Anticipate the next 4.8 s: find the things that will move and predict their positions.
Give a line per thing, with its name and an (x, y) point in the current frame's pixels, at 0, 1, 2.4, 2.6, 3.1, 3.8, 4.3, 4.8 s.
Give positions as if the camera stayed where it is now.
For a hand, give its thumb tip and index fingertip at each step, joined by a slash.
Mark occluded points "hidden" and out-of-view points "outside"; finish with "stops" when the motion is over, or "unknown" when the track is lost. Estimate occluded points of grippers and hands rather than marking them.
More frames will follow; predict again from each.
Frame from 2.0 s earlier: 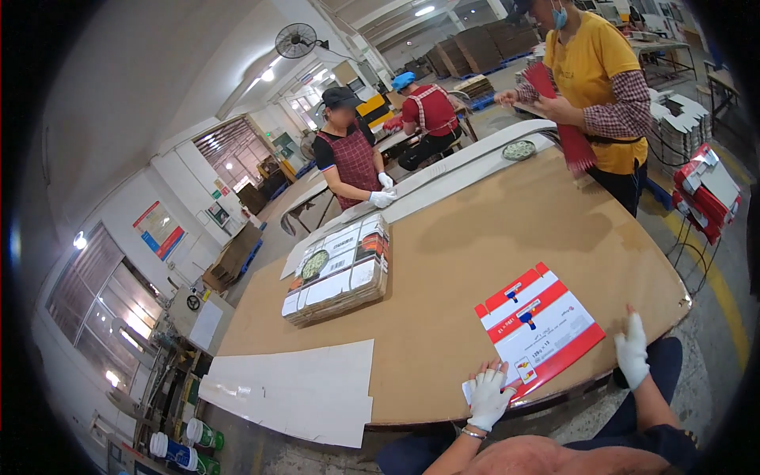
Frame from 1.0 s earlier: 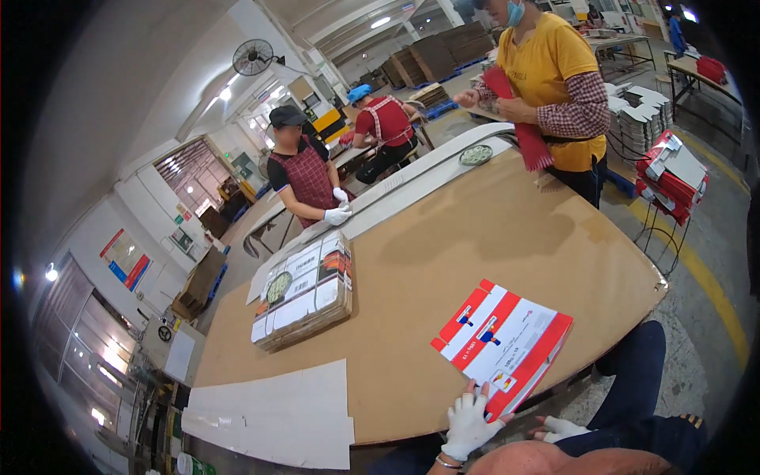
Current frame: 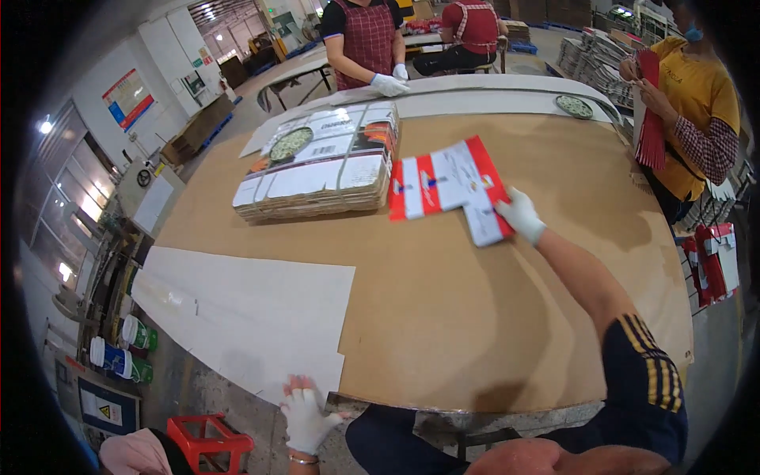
red and white printed carton: (454, 182) (416, 170) stops
red and white printed carton: (249, 315) (516, 377) (623, 371) (635, 369) (596, 349) (619, 321) (598, 337) (600, 322)
left hand: (347, 416)/(307, 380) (479, 443)/(486, 402) (569, 409)/(594, 374) (568, 414)/(588, 373) (519, 427)/(526, 391) (491, 382)/(487, 376) (514, 392)/(506, 358) (512, 395)/(504, 360)
right hand: (496, 205)/(500, 195) (559, 398)/(551, 399) (569, 407)/(563, 400) (592, 392)/(590, 388) (599, 371)/(597, 353) (610, 368)/(614, 339) (545, 404)/(547, 375) (541, 408)/(547, 378)

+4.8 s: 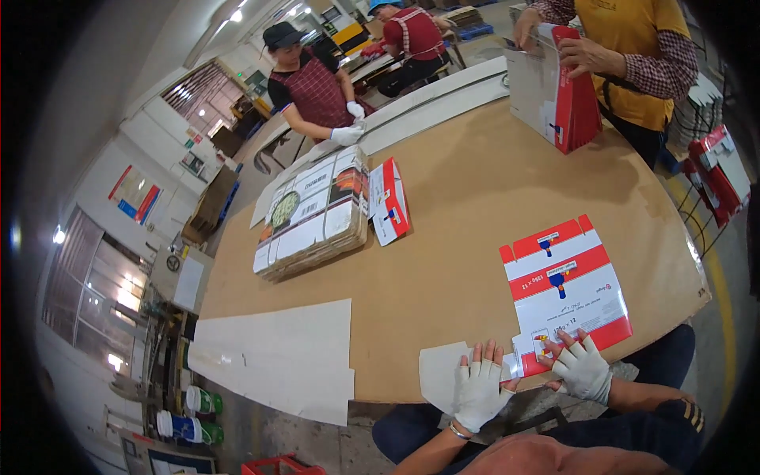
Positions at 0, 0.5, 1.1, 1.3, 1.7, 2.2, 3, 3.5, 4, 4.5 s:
left hand: (515, 379)/(498, 348) (515, 380)/(497, 349) (508, 379)/(496, 355) (508, 381)/(498, 358) (502, 377)/(498, 358) (514, 385)/(497, 356) (517, 386)/(498, 350) (442, 398)/(449, 384) (439, 390)/(441, 379) (436, 366)/(403, 357)
right hand: (549, 386)/(545, 357) (548, 386)/(545, 357) (564, 371)/(557, 347) (556, 382)/(548, 359) (553, 386)/(546, 361) (551, 379)/(545, 359) (538, 397)/(531, 370) (531, 390)/(523, 365) (528, 389)/(519, 365) (523, 388)/(516, 359)

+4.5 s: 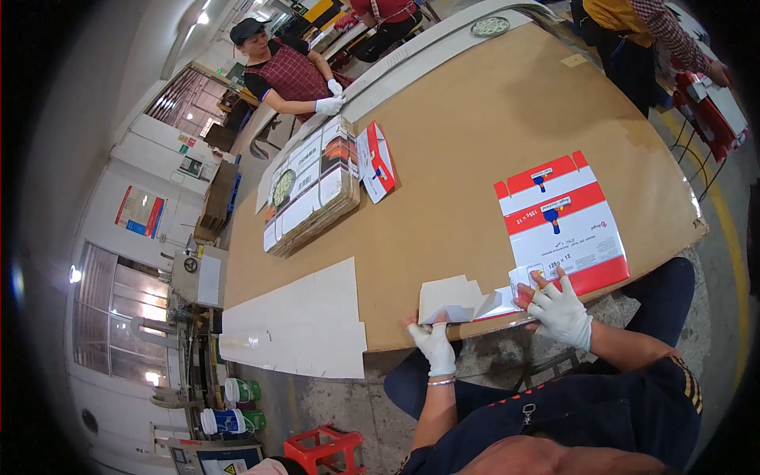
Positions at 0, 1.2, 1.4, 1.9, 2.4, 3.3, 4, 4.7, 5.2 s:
red and white printed carton: (560, 233) (557, 232) (560, 235) (562, 234) (560, 228) (545, 239) (386, 149) stops
red and white printed carton: (299, 324) (299, 324) (299, 324) (299, 324) (299, 324) (299, 324) (305, 320) (485, 283) (544, 277)
left hand: (442, 314)/(412, 309) (483, 310)/(486, 281) (499, 318)/(508, 289) (516, 315)/(512, 281) (515, 312)/(508, 279) (553, 334)/(541, 298) (371, 378)/(358, 363) (475, 358)/(460, 315) (495, 309)/(488, 298)
right hand: (530, 330)/(519, 300) (558, 301)/(537, 286) (559, 300)/(537, 285) (557, 306)/(535, 292) (561, 316)/(543, 295) (564, 331)/(562, 319) (403, 163)/(410, 157) (559, 310)/(551, 311) (626, 303)/(625, 294)

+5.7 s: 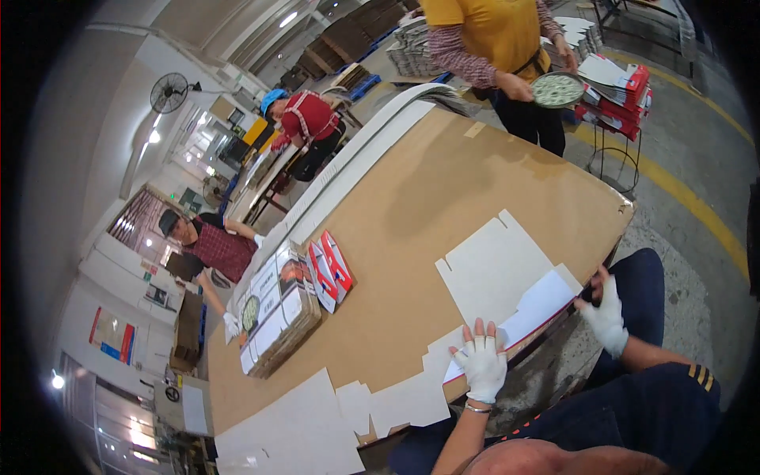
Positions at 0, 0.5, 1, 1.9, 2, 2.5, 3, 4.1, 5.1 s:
red and white printed carton: (499, 297) (559, 246) (488, 295) (484, 297) (487, 293) (490, 294) (483, 294) (482, 296) (419, 255)
left hand: (499, 345)/(483, 325) (545, 357)/(521, 321) (460, 408)/(458, 390) (475, 408)/(451, 384) (453, 417)/(436, 396) (431, 395)/(415, 392) (470, 382)/(455, 355) (481, 373)/(457, 354) (397, 449)/(358, 445)
right hand: (578, 305)/(599, 266) (565, 299)/(562, 288) (554, 298)/(534, 288) (519, 365)/(495, 343) (519, 365)/(495, 342) (521, 365)/(501, 345) (512, 340)/(486, 340) (527, 352)/(499, 346) (486, 247)/(483, 244)

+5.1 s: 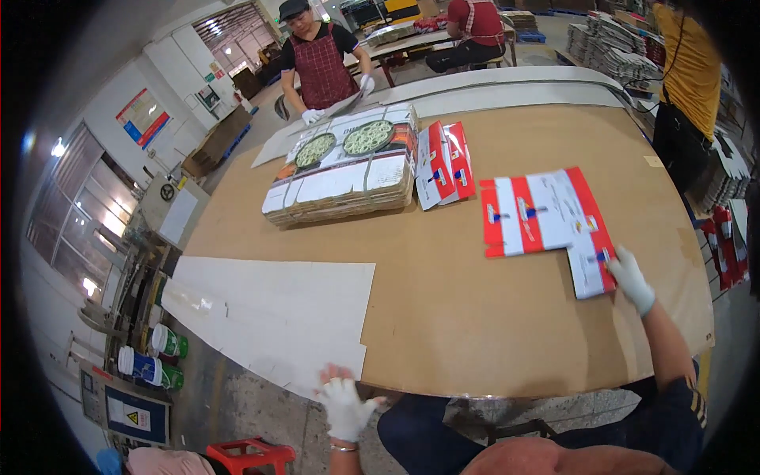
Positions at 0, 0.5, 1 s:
red and white printed carton: (551, 220) (471, 169) (471, 169)
red and white printed carton: (275, 315) (276, 313) (520, 340)
left hand: (383, 399)/(343, 371) (313, 388)/(314, 378) (461, 410)/(474, 376)
right hand: (609, 264)/(606, 260) (480, 211)/(488, 190) (597, 372)/(588, 373)

